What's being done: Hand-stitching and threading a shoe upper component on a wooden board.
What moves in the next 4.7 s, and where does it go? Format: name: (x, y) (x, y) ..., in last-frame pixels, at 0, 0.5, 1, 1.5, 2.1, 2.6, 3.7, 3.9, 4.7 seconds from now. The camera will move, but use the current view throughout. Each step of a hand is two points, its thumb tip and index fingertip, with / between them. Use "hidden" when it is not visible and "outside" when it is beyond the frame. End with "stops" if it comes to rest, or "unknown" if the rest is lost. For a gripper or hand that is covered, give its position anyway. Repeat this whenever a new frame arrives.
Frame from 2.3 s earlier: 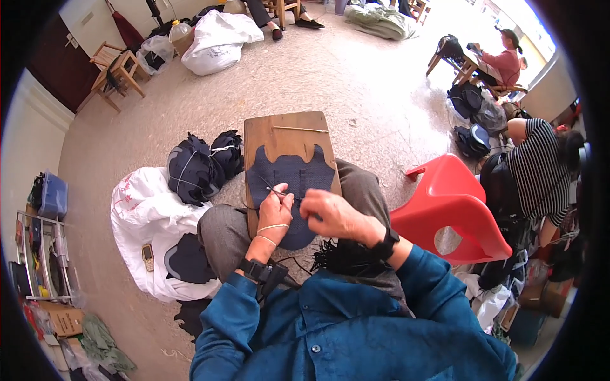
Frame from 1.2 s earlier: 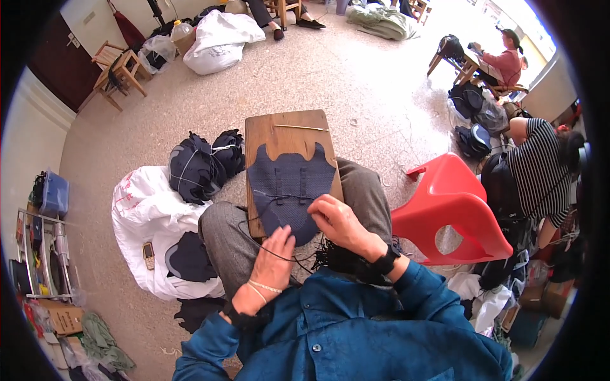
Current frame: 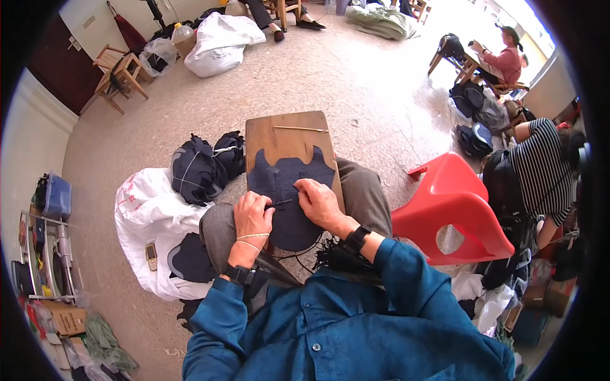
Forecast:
black shoelace: (284, 201) (290, 200) (294, 198) (288, 200) (278, 206) (276, 206) (301, 204) (299, 204) (289, 204)
left hand: (273, 209)/(270, 203) (278, 205)/(276, 202) (286, 204)/(284, 200) (282, 206)/(284, 202) (275, 212)/(273, 206) (273, 207)/(271, 205) (279, 207)/(276, 205) (277, 209)/(274, 207) (283, 242)/(285, 242)
right hand: (300, 192)/(300, 189) (303, 193)/(299, 185) (302, 195)/(300, 183) (299, 195)/(296, 184) (288, 208)/(287, 203) (284, 206)/(283, 200) (331, 203)/(334, 199) (330, 210)/(333, 206) (308, 210)/(303, 205)

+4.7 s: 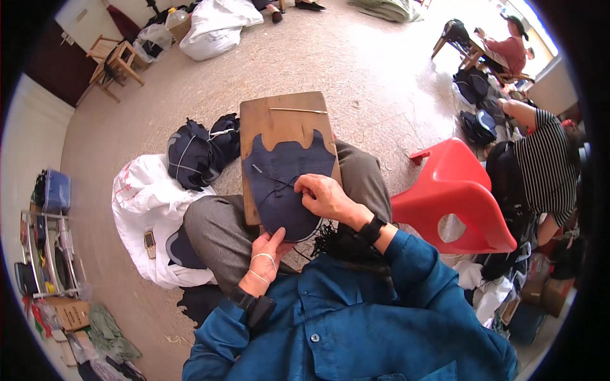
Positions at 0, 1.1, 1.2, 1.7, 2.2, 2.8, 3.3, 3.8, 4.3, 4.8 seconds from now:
black shoelace: (286, 188) (294, 187) (303, 186) (289, 186) (280, 188) (293, 171) (290, 169) (291, 171) (258, 183) (282, 176)
left hand: (280, 227)/(283, 227) (269, 198)/(264, 190) (293, 205)/(291, 181) (260, 193)/(265, 186) (255, 182)/(257, 175) (291, 170)/(296, 170) (287, 168)/(294, 168) (289, 167)/(294, 171) (235, 165)/(242, 166) (281, 174)/(287, 178)
right hand: (306, 195)/(301, 189) (353, 182)/(347, 171) (330, 193)/(320, 179) (309, 175)/(307, 171) (294, 180)/(291, 175) (302, 181)/(298, 176) (298, 179)/(294, 175) (301, 179)/(295, 175) (305, 187)/(296, 180) (291, 177)/(285, 170)

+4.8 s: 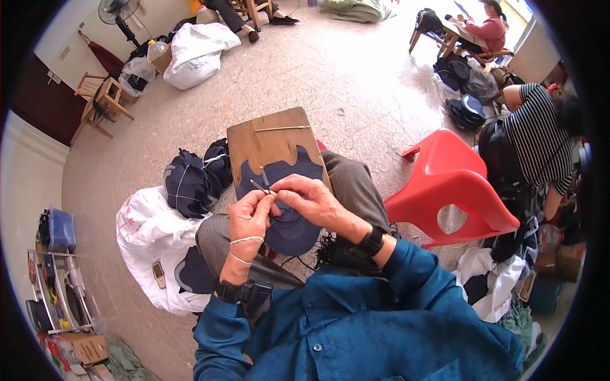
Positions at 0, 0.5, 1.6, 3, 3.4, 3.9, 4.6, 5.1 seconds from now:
navy knit shoe upper: (283, 205) (283, 205) (281, 202) (289, 197) (288, 199) (279, 197) (285, 201) (291, 195)
black shoelace: (272, 195) (281, 195) (289, 196) (280, 169) (294, 186) (279, 203) (296, 194) (305, 189)
left hand: (270, 194)/(277, 197) (282, 190)/(289, 189) (306, 256)/(304, 220) (284, 200)/(280, 183) (274, 200)/(274, 192) (274, 207)/(270, 192) (274, 208)/(269, 192) (297, 211)/(292, 207)
right hand: (280, 195)/(274, 189) (279, 190)/(274, 187) (261, 165)/(262, 173) (267, 128)/(258, 138) (295, 155)/(295, 161) (287, 208)/(287, 203) (304, 174)/(305, 180) (309, 177)/(310, 178)

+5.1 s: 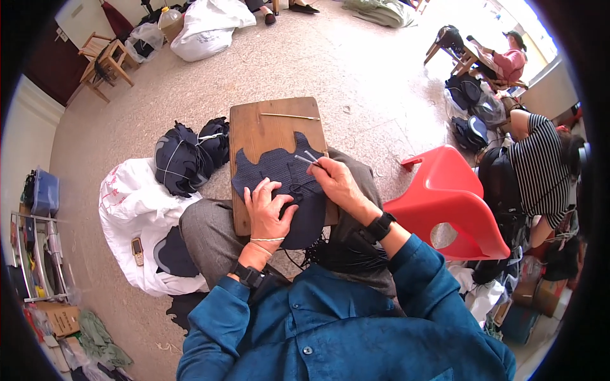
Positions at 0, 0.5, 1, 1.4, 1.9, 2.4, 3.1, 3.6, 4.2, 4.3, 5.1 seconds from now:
navy knit shoe upper: (291, 189) (294, 193) (294, 195) (290, 208) (284, 197) (283, 191) (284, 194) (287, 197) (288, 203) stops
black shoelace: (305, 185) (299, 184) (294, 184) (278, 172) (277, 177) (287, 173) (284, 175) (281, 173) (280, 180) (282, 180) (282, 190)
left hand: (293, 206)/(289, 201) (290, 194)/(288, 190) (282, 193)/(282, 187) (292, 188)/(283, 168) (277, 157)/(284, 161) (283, 137)/(291, 136) (268, 132)/(276, 128) (265, 130)/(268, 126) (281, 152)/(284, 144) stops
right hand: (312, 172)/(312, 174) (306, 182)/(309, 184) (306, 177)/(308, 180) (267, 130)/(250, 145) (291, 192)/(285, 177) (285, 205)/(282, 191) (288, 202)/(285, 190) (288, 201)/(285, 189) (286, 185)/(281, 184) (285, 183)/(281, 182) (287, 204)/(287, 199)

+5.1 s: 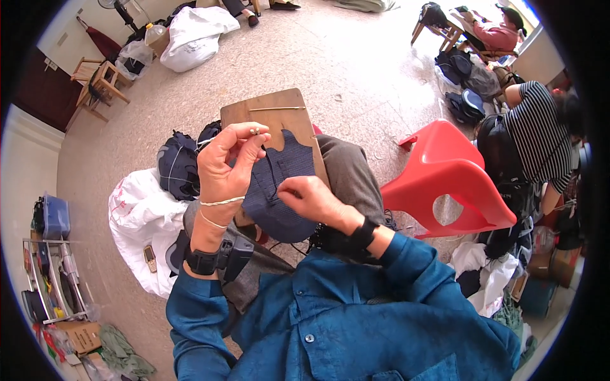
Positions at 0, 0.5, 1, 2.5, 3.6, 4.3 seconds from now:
black shoelace: (271, 176) (270, 173) (268, 172) (278, 201) (271, 202) (285, 196)
left hand: (260, 136)/(263, 128) (255, 134)/(259, 125) (256, 143)/(263, 137) (256, 199)/(256, 196) (265, 202)/(262, 198) (259, 200)/(256, 194)
right hand: (281, 191)/(281, 186) (282, 183)/(278, 179) (279, 188)/(274, 187) (296, 185)/(298, 188) (280, 201)/(278, 197) (309, 174)/(306, 172)

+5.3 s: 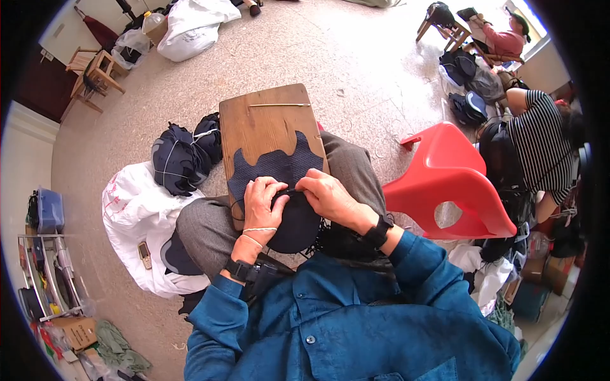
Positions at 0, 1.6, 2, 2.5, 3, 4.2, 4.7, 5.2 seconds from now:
black shoelace: (289, 191) (288, 192) (276, 194) (258, 197) (273, 198) (274, 187) stops
left hand: (287, 199)/(285, 187) (284, 195)/(283, 192) (256, 189)/(256, 187) (198, 208)/(197, 205) (262, 188)/(260, 182) (264, 195)/(261, 194) stops
right hand: (307, 191)/(303, 189) (295, 189)/(300, 190) (298, 186)/(296, 184) (300, 189)/(297, 185) (291, 188)/(286, 183) (281, 198)/(280, 190) stops

